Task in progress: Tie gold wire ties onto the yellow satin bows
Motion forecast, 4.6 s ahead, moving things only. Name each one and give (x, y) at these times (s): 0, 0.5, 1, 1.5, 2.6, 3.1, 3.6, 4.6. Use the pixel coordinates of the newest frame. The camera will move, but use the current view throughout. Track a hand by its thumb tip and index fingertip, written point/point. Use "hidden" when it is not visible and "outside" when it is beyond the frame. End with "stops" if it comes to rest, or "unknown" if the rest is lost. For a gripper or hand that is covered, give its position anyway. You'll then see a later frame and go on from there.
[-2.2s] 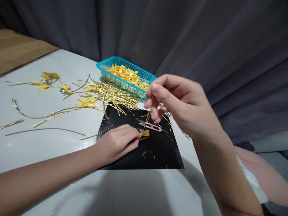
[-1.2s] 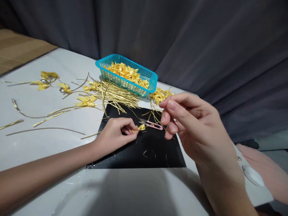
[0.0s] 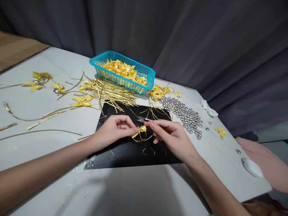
yellow satin bow: (141, 130) (139, 131) (139, 130) (140, 127) (141, 128) (140, 123) (141, 124) (145, 128)
gold wire tie: (145, 139) (146, 131) (144, 140) (137, 138) (139, 139) (142, 133) stops
left hand: (140, 132)/(135, 132) (137, 135)/(132, 135) (138, 134)/(132, 133) (138, 132)/(133, 131) (140, 132)/(134, 132) (139, 127)/(137, 124) (141, 129)/(137, 125) (141, 129)/(141, 128)
right hand: (148, 124)/(144, 125) (175, 119)/(168, 131) (151, 125)/(145, 136) (138, 131)/(141, 135) (146, 130)/(135, 131) (159, 121)/(151, 130) (165, 124)/(159, 137) (139, 135)/(141, 147)

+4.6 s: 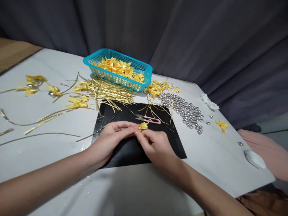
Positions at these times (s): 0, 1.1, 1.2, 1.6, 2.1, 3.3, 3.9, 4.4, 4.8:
yellow satin bow: (143, 127) (137, 121) (139, 123) (136, 119) (139, 122) (143, 120) (146, 119) (145, 118) (146, 121)
gold wire tie: (141, 131) (135, 128) (136, 129) (135, 128) (137, 131) (141, 128) (143, 127) (146, 126) (151, 130)
left hand: (139, 127)/(139, 127) (135, 120)/(135, 123) (136, 122)/(135, 124) (134, 120)/(133, 119) (138, 123)/(134, 120) (141, 123)/(139, 120) (146, 118)/(143, 118) (145, 120)/(142, 118) (145, 122)/(142, 121)
right hand: (137, 133)/(141, 146) (135, 132)/(137, 133) (132, 133)/(136, 133) (137, 130)/(138, 130) (138, 130)/(142, 132) (147, 126)/(142, 129) (149, 122)/(147, 129) (155, 120)/(153, 125) (169, 111)/(167, 117)

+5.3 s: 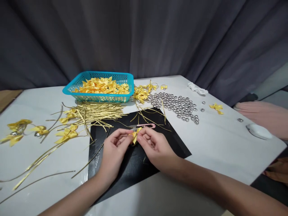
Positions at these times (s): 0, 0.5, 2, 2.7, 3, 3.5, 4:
yellow satin bow: (136, 134) (138, 133) (134, 131) (139, 141) (139, 136) stops
gold wire tie: (135, 142) (138, 137) (137, 140) (141, 151) (139, 146) stops
left hand: (136, 135)/(133, 134) (137, 135)/(135, 134) (133, 132)/(118, 137) (143, 141)/(125, 138) (140, 136)/(122, 136) stops
right hand: (137, 137)/(139, 143) (139, 137)/(142, 145) (140, 130)/(140, 134) (135, 133)/(136, 137) (136, 125)/(138, 128) (143, 142)/(141, 145) (142, 143)/(141, 145)

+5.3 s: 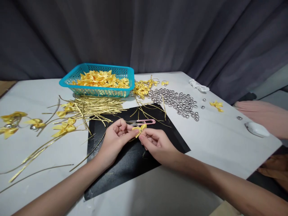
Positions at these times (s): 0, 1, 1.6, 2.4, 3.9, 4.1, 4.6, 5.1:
yellow satin bow: (140, 129) (139, 127) (140, 133) (141, 132) (144, 138) (145, 138) (141, 133) (140, 132)
gold wire tie: (140, 133) (138, 134) (140, 145) (141, 140) (143, 149) (143, 148) (139, 143) (139, 143)
left hand: (140, 130)/(123, 132) (138, 129)/(121, 131) (142, 134)/(124, 133) (141, 133)/(124, 133) (144, 139)/(128, 135) (144, 140)/(128, 135) (140, 134)/(123, 132) (140, 133)/(122, 133)
right hand: (138, 136)/(146, 144) (144, 131)/(142, 136) (145, 130)/(149, 134) (147, 131)/(149, 135) (141, 129)/(139, 133) (141, 127)/(140, 131) (148, 143)/(143, 148) (137, 141)/(139, 143)

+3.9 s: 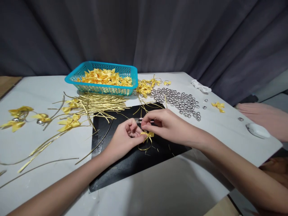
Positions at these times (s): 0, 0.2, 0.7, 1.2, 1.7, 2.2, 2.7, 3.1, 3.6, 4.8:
yellow satin bow: (148, 135) (148, 135) (145, 130) (144, 129) (144, 128) (145, 128) (147, 127) (148, 127) (147, 125) (145, 129)
gold wire tie: (146, 145) (146, 145) (143, 140) (143, 140) (142, 137) (143, 134) (144, 134) (145, 133) (146, 136) (146, 139)
left hand: (148, 136)/(132, 132) (148, 137)/(132, 132) (144, 130)/(127, 128) (144, 130)/(126, 129) (144, 129)/(127, 130) (144, 127)/(130, 129) (146, 128)/(132, 127) (147, 127)/(134, 127) (147, 127)/(131, 125) (147, 129)/(129, 129)
right hand: (145, 126)/(143, 130) (145, 125)/(144, 128) (151, 140)/(146, 144) (140, 138)/(142, 140) (140, 135)/(142, 140) (141, 136)/(142, 139) (143, 131)/(144, 137) (143, 132)/(144, 137) (145, 128)/(147, 130) (146, 129)/(142, 126)

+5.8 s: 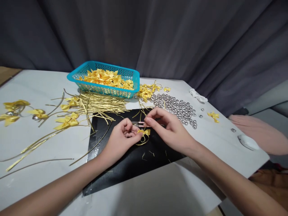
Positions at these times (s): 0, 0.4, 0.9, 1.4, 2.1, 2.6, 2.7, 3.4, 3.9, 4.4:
yellow satin bow: (144, 133) (144, 133) (144, 132) (143, 131) (142, 132) (145, 134) (145, 135) (146, 140) stops
gold wire tie: (144, 141) (143, 140) (144, 140) (142, 139) (146, 124) (149, 123) (149, 123) (150, 126) stops
left hand: (145, 134)/(128, 131) (143, 136)/(128, 131) (142, 134)/(127, 130) (140, 132)/(126, 130) (140, 133)/(127, 130) (144, 135)/(146, 133) (144, 135)/(147, 134) (142, 137)/(149, 140) (142, 137)/(148, 140) (149, 139)/(149, 144)
right hand: (145, 119)/(146, 123) (150, 110)/(152, 117) (153, 102)/(158, 107) (153, 108)/(157, 109) (153, 106)/(157, 102) (157, 104)/(159, 99) (157, 104)/(159, 98) (157, 103)/(160, 97) (157, 103)/(159, 97) (149, 100)/(151, 102)

